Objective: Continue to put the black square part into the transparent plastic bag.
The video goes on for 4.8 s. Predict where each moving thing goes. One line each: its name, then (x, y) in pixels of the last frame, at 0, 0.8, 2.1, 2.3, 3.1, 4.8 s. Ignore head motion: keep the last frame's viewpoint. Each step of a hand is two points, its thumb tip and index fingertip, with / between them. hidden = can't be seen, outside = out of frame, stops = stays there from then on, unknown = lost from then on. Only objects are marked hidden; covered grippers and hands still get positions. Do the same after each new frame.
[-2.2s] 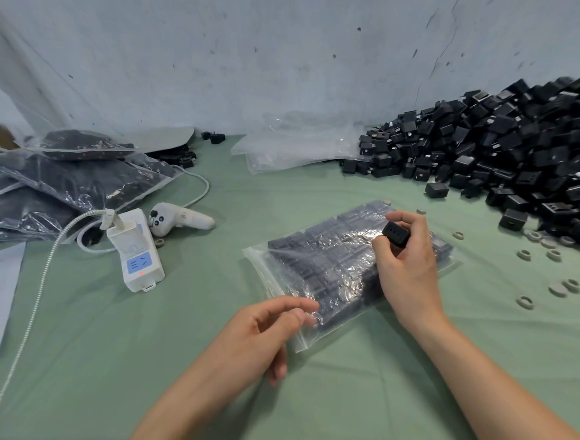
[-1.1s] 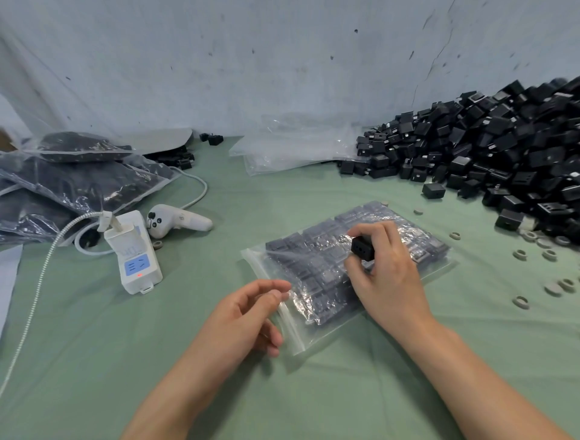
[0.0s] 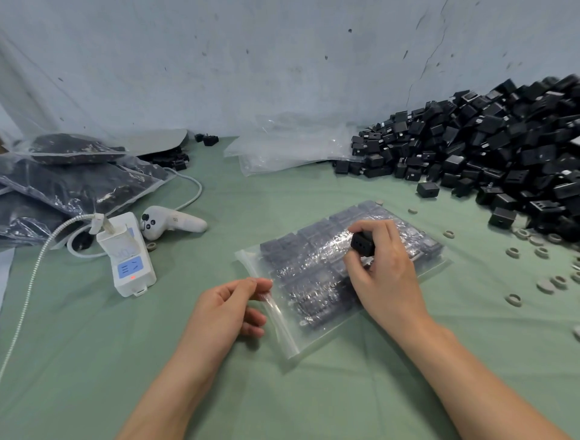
black square part: (363, 243) (463, 217) (564, 233) (563, 234) (561, 237) hidden
black square part: hidden hidden hidden hidden (510, 206) (501, 178)
left hand: (252, 280)/(272, 290) (222, 251)/(244, 249) (556, 211)/(545, 197) (535, 211)/(534, 202) (521, 213)/(503, 199) (527, 186)/(501, 167)
right hand: (350, 251)/(351, 231) (444, 204)/(449, 202) (553, 219)/(555, 216) (552, 219)/(551, 216) (555, 221)/(550, 222) unknown

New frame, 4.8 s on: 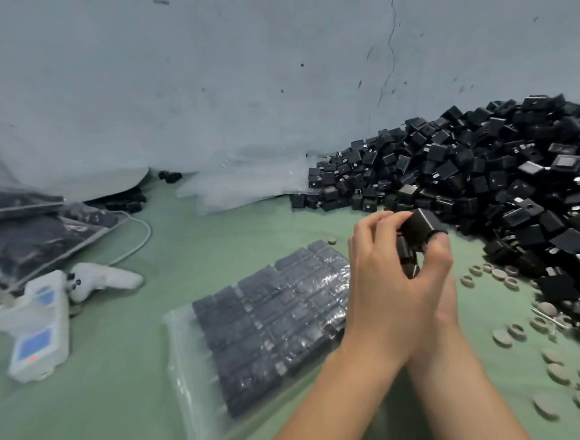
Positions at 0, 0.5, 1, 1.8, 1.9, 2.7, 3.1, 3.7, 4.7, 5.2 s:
clear zip bag of black parts: (263, 331) (263, 331) (263, 331) (267, 328) (269, 328) (268, 329) (267, 330) (262, 329) (249, 339) (249, 339)
black square part: (422, 228) (140, 332) (164, 359) (173, 345) hidden hidden hidden hidden hidden hidden
handful of black square parts: hidden (360, 259) (328, 266) (326, 269) (326, 268) (325, 268) (325, 268) (319, 267) (242, 299) (289, 278)
black square part: hidden (368, 225) (319, 236) (318, 238) (318, 238) (317, 238) (317, 239) (310, 236) (159, 299) (162, 342)
left hand: (447, 239)/(424, 214) (128, 324)/(151, 331) (148, 349)/(169, 349) (176, 325)/(192, 326) (176, 324)/(194, 326) (172, 330)/(183, 329) (177, 321)/(192, 322) (184, 321)/(184, 324) (156, 302)/(153, 280) (161, 364)/(154, 321)

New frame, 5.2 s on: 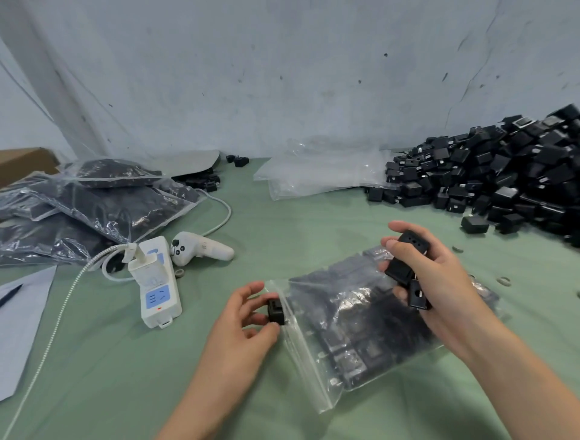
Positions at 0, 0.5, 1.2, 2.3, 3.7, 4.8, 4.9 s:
handful of black square parts: (408, 268) (407, 269) (401, 271) (376, 278) (397, 281) (382, 293) (383, 293)
left hand: (273, 330)/(270, 291) (288, 313)/(290, 286) (316, 317)/(311, 282) (322, 276)/(324, 244) (299, 299)/(309, 292) (297, 292)/(299, 297) (299, 290)/(302, 296)
right hand: (385, 243)/(387, 226) (383, 244)/(386, 228) (377, 249)/(378, 233) (357, 249)/(355, 231) (373, 284)/(366, 276) (359, 297)/(358, 292) (358, 296)/(358, 291)

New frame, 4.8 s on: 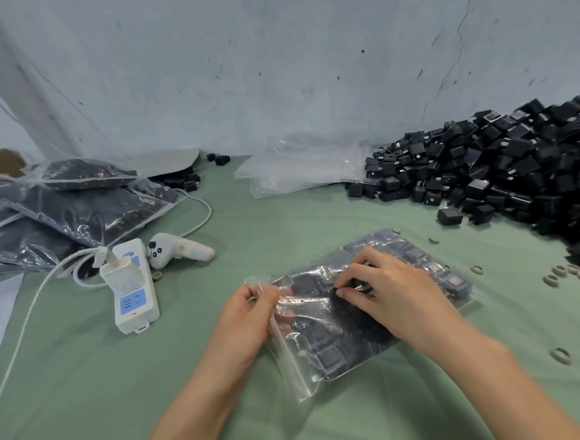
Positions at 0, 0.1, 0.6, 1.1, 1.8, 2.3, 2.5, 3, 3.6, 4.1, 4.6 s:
clear zip bag of black parts: (358, 308) (359, 307) (356, 307) (350, 309) (353, 311) (350, 312) (348, 313) (347, 309) (348, 310) (345, 311) (335, 317)
handful of black square parts: (361, 287) (361, 286) (377, 271) (364, 264) hidden hidden hidden hidden hidden (374, 270) (385, 275)
left hand: (277, 289)/(279, 294) (278, 287)/(282, 293) (272, 288)/(280, 293) (275, 287)/(283, 293) (278, 289)/(285, 294) (278, 286)/(284, 289) (278, 288)/(285, 290) (275, 285)/(285, 287) (277, 285)/(287, 287) (279, 285)/(298, 282) (221, 279)/(232, 281)
right hand: (338, 291)/(338, 286) (338, 290)/(337, 286) (356, 280)/(356, 253) (353, 283)/(340, 260) (352, 280)/(335, 257) (328, 289)/(322, 267) (324, 285)/(315, 268) (322, 283)/(309, 263) (338, 289)/(330, 260) (352, 267)/(334, 246) (360, 239)/(350, 225)

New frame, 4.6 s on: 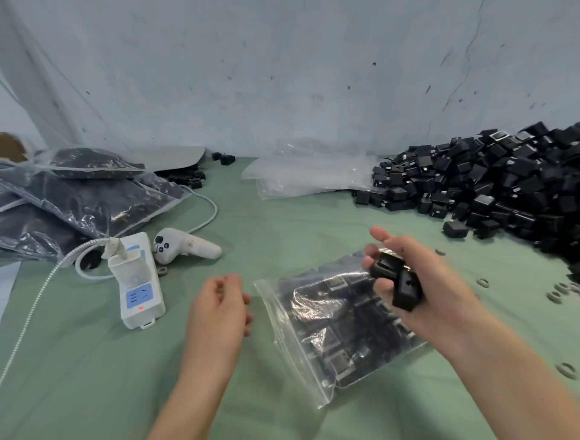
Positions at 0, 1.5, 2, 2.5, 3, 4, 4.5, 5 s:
clear zip bag of black parts: (349, 322) (355, 319) (354, 318) (355, 320) (362, 318) (373, 314) stops
black square part: (386, 267) (403, 246) (402, 250) (399, 244) (388, 240) (376, 228) (290, 249) (249, 309)
left hand: (234, 277)/(245, 280) (291, 301)/(286, 300) (289, 297)/(299, 290) (287, 293)/(291, 301) (290, 291)/(299, 296) (256, 259)/(261, 252) (296, 257)/(288, 247) (251, 317)/(254, 298)
right hand: (377, 245)/(367, 231) (393, 228)/(390, 223) (394, 234)/(396, 233) (395, 230)/(391, 231) (378, 236)/(375, 228) (401, 207)/(362, 222) (309, 241)/(291, 249) (335, 269)/(325, 260)

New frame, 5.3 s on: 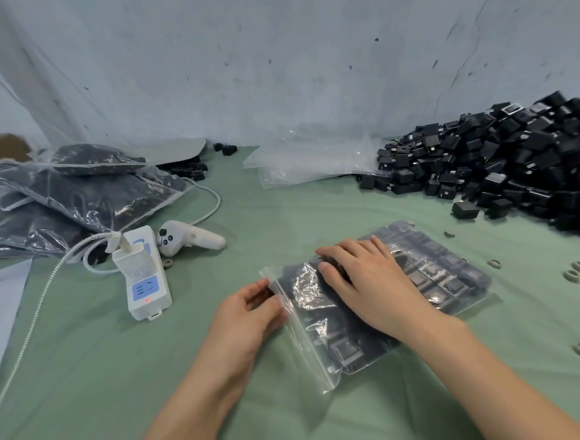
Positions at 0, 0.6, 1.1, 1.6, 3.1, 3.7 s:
left hand: (286, 297)/(285, 280) (305, 289)/(300, 272) (293, 287)/(299, 277) (299, 281)/(307, 283) (293, 267)/(300, 273) (295, 264)/(320, 267)
right hand: (322, 263)/(315, 248) (325, 266)/(317, 254) (322, 266)/(313, 253) (312, 270)/(301, 262) (356, 252)/(344, 250) (340, 263)/(324, 252)

